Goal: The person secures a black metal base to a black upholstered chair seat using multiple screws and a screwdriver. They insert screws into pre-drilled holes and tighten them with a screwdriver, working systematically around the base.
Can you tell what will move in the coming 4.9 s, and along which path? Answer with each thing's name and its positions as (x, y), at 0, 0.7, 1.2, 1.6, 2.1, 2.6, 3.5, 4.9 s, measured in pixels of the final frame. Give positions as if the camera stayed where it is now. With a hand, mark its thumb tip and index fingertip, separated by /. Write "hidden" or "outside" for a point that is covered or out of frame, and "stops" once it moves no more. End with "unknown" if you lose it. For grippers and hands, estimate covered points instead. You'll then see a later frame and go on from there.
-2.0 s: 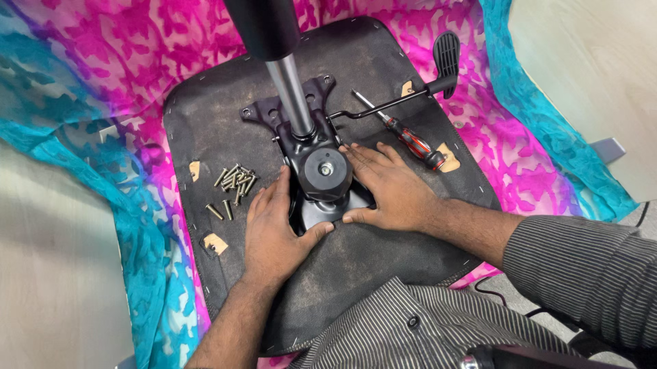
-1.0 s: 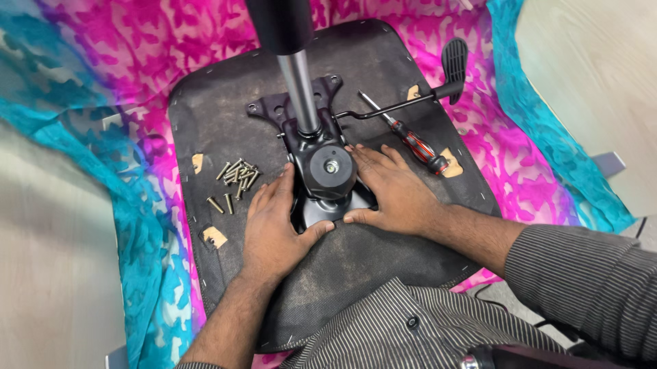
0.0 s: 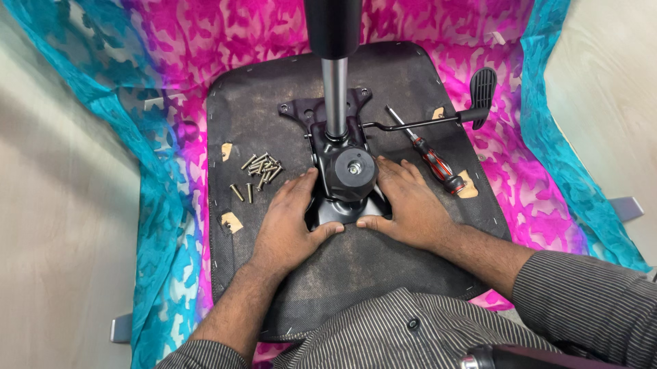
left hand: (344, 229)/(311, 169) (281, 190)/(277, 184) (273, 185)/(261, 179) (277, 186)/(249, 169) (278, 178)/(267, 170) (276, 167)/(276, 158) (279, 105)/(274, 100) (286, 101)/(282, 104)
right hand: (357, 225)/(370, 162) (359, 223)/(372, 162) (358, 227)/(371, 165) (358, 224)/(372, 164) (357, 226)/(371, 165) (357, 227)/(371, 165) (355, 229)/(371, 165) (383, 189)/(377, 174)

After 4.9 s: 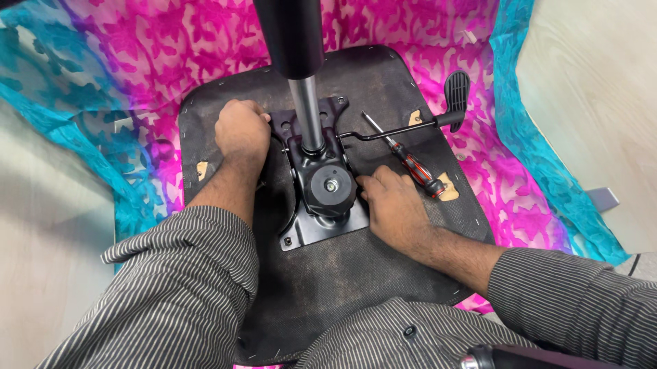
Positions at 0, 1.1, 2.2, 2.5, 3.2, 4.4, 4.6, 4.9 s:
left hand: (265, 117)/(263, 120) (256, 119)/(255, 102) (264, 116)/(252, 108) (262, 112)/(250, 99) (266, 114)/(253, 106) (263, 113)/(260, 103) (268, 114)/(258, 108) (262, 117)/(263, 109)

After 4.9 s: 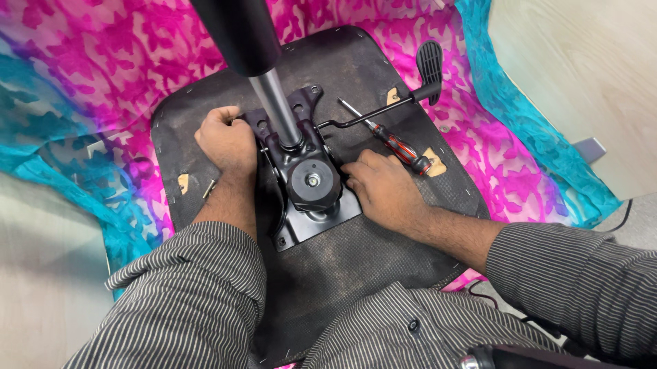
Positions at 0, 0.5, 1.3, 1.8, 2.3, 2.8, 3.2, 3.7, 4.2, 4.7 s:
left hand: (237, 121)/(237, 113) (242, 122)/(233, 111) (242, 130)/(229, 116) (202, 196)/(197, 189) (239, 198)/(235, 186) (246, 159)/(246, 152) (298, 83)/(299, 83) (317, 86)/(319, 78) stops

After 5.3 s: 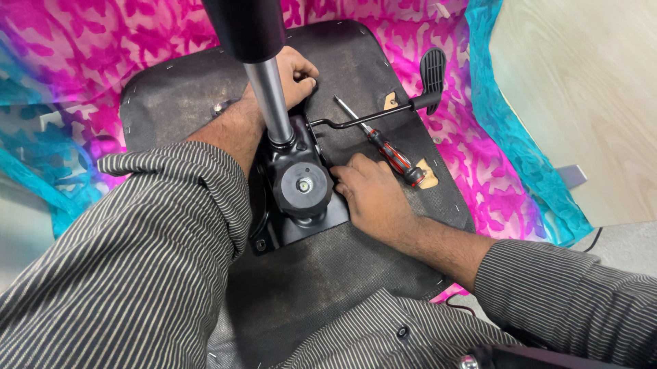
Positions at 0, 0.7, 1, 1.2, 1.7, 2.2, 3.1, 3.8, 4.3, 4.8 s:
left hand: (310, 82)/(313, 75) (312, 79)/(311, 78) (306, 75)/(318, 63) (307, 77)/(309, 57) (304, 76)/(313, 52) (287, 86)/(284, 52) (227, 234)/(223, 222) (195, 203)/(185, 196) (206, 204)/(203, 186) (209, 205)/(205, 193)

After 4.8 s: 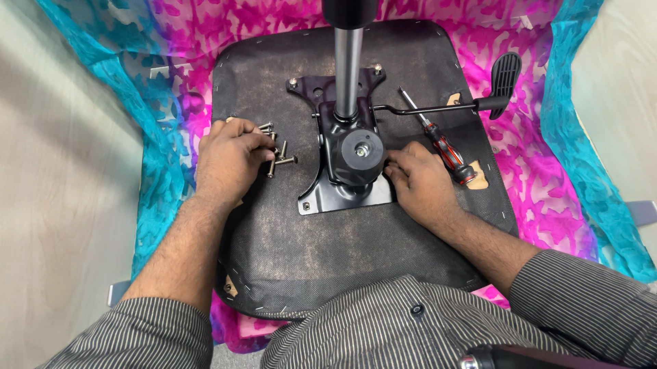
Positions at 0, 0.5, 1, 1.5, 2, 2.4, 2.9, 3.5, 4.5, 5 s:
brass-colored screw: (273, 150) (288, 139) (309, 124) (304, 202) (308, 201) (311, 200) hidden hidden hidden hidden
left hand: (272, 156)/(270, 145) (270, 140)/(272, 136) (309, 121)/(309, 122) (299, 204)/(302, 190) (310, 209)/(310, 198) (309, 203)/(306, 192) (318, 198)/(305, 195) (308, 208)/(314, 199) (306, 207)/(315, 202) (303, 208)/(314, 200)

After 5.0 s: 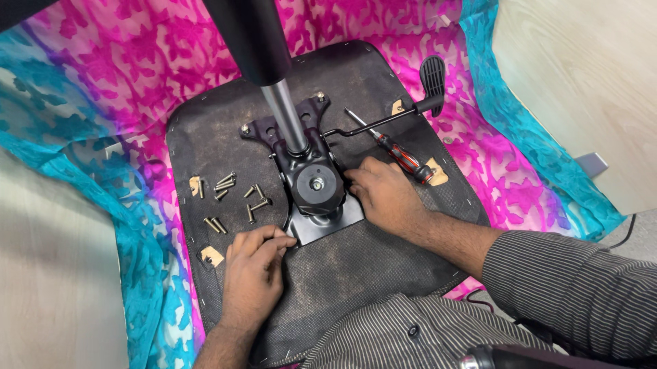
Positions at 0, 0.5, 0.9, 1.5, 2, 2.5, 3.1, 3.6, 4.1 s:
brass-colored screw: (249, 192) (249, 192) (249, 192) (249, 192) (249, 192) (249, 192) (249, 192) (252, 197) (255, 156)
left hand: (283, 252)/(292, 242) (286, 251)/(290, 239) (284, 255)/(293, 237) (282, 252)/(295, 240) (288, 249)/(293, 239) (294, 251)/(290, 240) (231, 239)/(232, 228) (250, 203)/(245, 194) (260, 154)/(258, 154)

